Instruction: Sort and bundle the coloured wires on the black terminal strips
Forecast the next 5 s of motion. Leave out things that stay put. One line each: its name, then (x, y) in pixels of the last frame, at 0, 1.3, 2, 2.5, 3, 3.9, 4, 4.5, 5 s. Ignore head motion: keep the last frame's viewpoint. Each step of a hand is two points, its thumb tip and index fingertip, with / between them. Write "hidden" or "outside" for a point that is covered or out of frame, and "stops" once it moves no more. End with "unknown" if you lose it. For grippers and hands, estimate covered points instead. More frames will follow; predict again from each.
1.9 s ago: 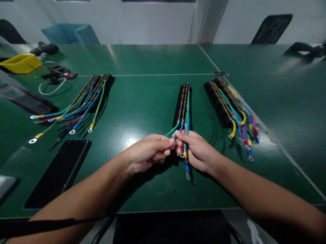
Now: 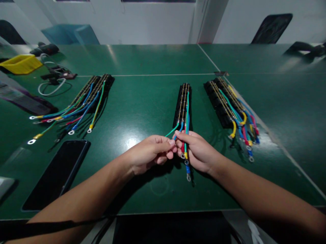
left hand: (178, 143)/(175, 151) (178, 142)/(175, 151) (177, 141)/(176, 150) (177, 141)/(177, 150) (177, 141)/(173, 149) (175, 146)/(169, 148) (177, 149)/(169, 148) (171, 146)/(165, 151) (168, 148)/(163, 153)

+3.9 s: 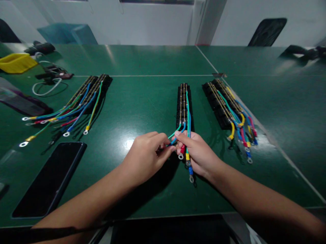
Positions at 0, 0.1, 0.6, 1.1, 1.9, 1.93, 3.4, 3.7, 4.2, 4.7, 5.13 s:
left hand: (174, 148)/(168, 150) (176, 151)/(168, 150) (170, 148)/(164, 153) (167, 150)/(161, 155) (167, 149)/(163, 151) stops

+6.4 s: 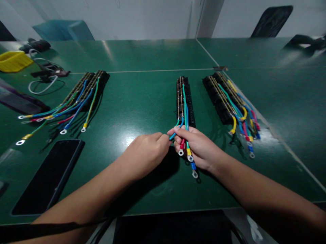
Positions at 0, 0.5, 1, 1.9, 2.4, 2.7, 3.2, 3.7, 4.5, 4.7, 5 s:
left hand: (167, 144)/(163, 148) (170, 145)/(164, 147) (168, 144)/(162, 146) (170, 144)/(164, 148) (172, 138)/(175, 148) (173, 143)/(174, 148) (175, 142)/(175, 149) (175, 141)/(173, 149) (175, 141)/(174, 148) (175, 142)/(171, 149) (176, 141)/(175, 150)
right hand: (174, 129)/(170, 133) (174, 129)/(170, 133) (174, 129)/(170, 133) (172, 129)/(175, 137) (171, 128)/(178, 139) stops

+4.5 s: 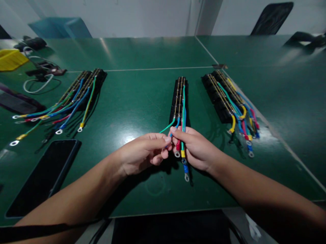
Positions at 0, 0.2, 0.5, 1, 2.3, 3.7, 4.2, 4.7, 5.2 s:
left hand: (173, 141)/(171, 148) (173, 142)/(168, 149) (174, 141)/(173, 150) (173, 141)/(172, 151) (174, 141)/(169, 150) (173, 140)/(170, 149) (171, 144)/(163, 144) (167, 141)/(162, 146) (166, 143)/(161, 146)
right hand: (169, 128)/(175, 138) (168, 129)/(174, 138) (168, 128)/(175, 139) (168, 128)/(173, 138) (168, 128)/(174, 137) (172, 125)/(170, 132) stops

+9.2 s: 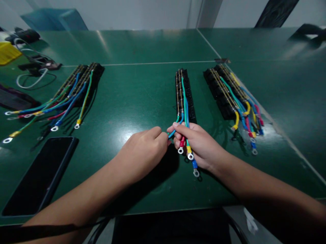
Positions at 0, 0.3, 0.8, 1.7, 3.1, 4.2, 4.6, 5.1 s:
left hand: (167, 142)/(161, 145) (169, 143)/(161, 145) (169, 144)/(162, 146) (170, 144)/(162, 147) (170, 144)/(164, 146) (169, 143)/(164, 146) (170, 143)/(164, 147) (171, 137)/(173, 149)

